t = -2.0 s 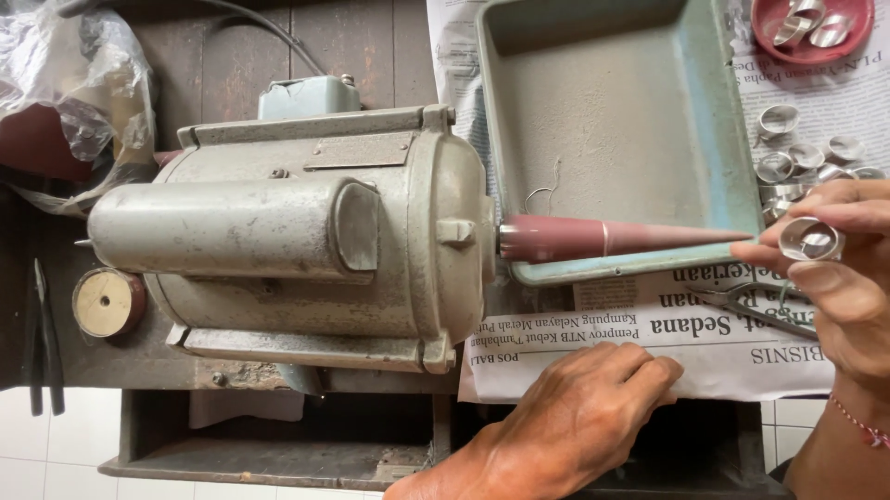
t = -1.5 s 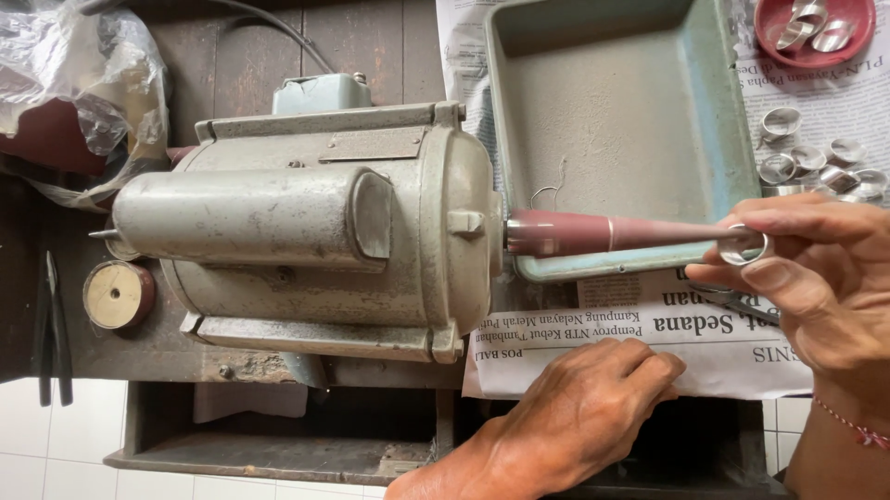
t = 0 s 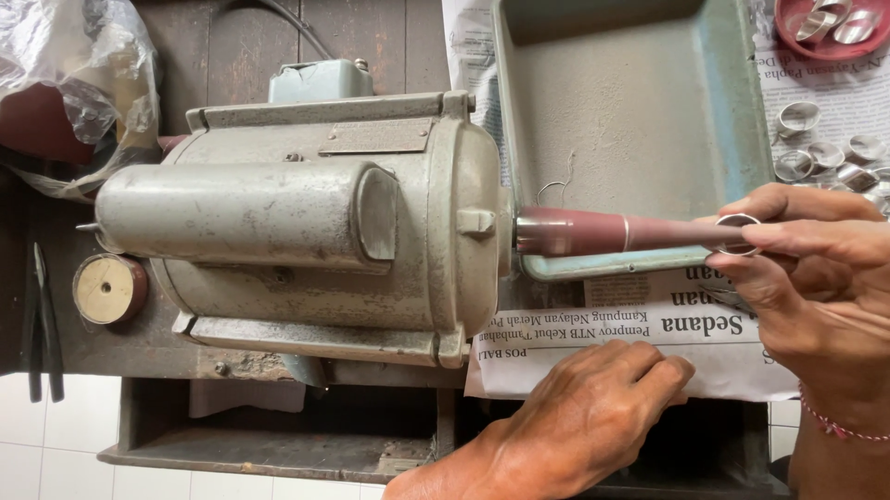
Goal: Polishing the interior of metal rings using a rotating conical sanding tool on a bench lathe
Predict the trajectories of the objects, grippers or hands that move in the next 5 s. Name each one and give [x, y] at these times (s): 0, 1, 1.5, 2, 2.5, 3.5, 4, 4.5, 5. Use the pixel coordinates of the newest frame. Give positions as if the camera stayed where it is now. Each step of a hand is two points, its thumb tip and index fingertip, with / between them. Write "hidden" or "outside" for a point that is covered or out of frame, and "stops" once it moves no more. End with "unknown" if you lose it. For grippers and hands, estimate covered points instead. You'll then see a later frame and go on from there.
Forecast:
silver metal ring: [737, 233] [737, 231] [746, 230] [749, 228] [756, 233] [749, 244] [755, 233] [743, 226] [780, 255]
right hand: [717, 257]/[752, 238] [719, 233]/[744, 233] [729, 247]/[751, 227] [734, 231]/[754, 256] [746, 244]/[769, 246] [717, 257]/[760, 261] [736, 240]/[781, 237] [717, 233]/[753, 224] [765, 259]/[775, 248]

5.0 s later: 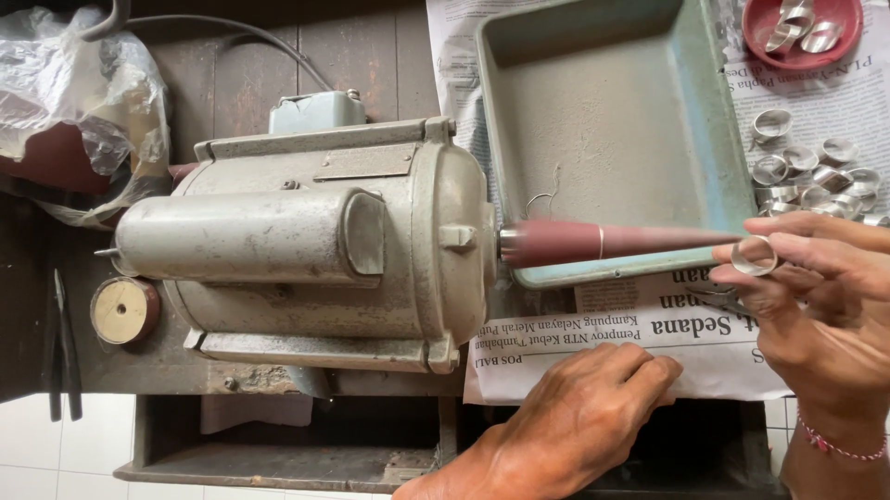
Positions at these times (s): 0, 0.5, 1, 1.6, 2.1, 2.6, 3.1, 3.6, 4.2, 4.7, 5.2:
silver metal ring: [754, 256] [784, 238] [767, 241] [712, 249] [718, 243] [722, 237] [728, 240] [726, 239] [720, 235] stops
right hand: [739, 261]/[749, 250] [797, 246]/[794, 212] [762, 257]/[774, 216] [734, 253]/[697, 236] [735, 247]/[702, 229] [723, 262]/[730, 218] [722, 267]/[737, 217] [714, 266]/[759, 224] [702, 260]/[743, 223] [692, 257]/[737, 244] [689, 249]/[733, 239]

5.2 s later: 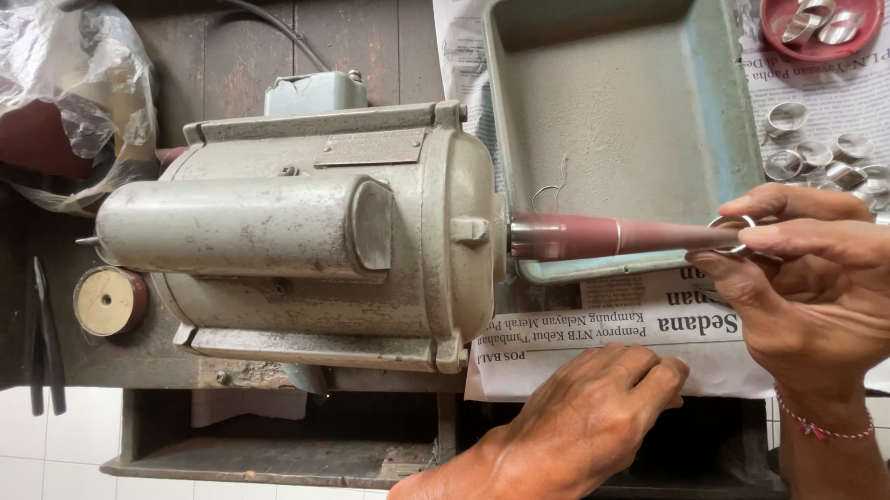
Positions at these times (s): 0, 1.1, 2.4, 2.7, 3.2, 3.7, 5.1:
silver metal ring: [733, 235] [741, 233] [725, 236] [727, 236] [771, 261] [762, 252] [742, 239]
right hand: [703, 246]/[749, 236] [712, 243]/[766, 232] [707, 228]/[750, 257] [712, 228]/[766, 248] [754, 234]/[743, 263] [741, 247]/[762, 257] [714, 225]/[727, 252]

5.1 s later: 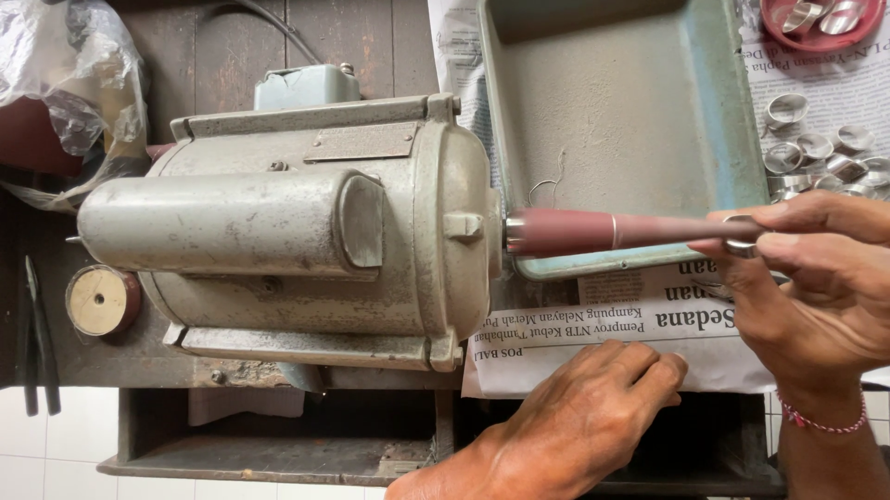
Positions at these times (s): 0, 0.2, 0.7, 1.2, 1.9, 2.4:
silver metal ring: [741, 235] [741, 231] [752, 234] [769, 227] [731, 232] [768, 233]
left hand: [668, 401]/[681, 374] [668, 401]/[681, 374] [666, 403]/[676, 381] [645, 403]/[677, 386] [668, 399]/[676, 379] [656, 400]/[673, 384]
right hand: [713, 220]/[726, 248] [716, 219]/[745, 254] [736, 216]/[760, 250] [744, 234]/[787, 232] [724, 236]/[728, 242] [745, 234]/[801, 236]

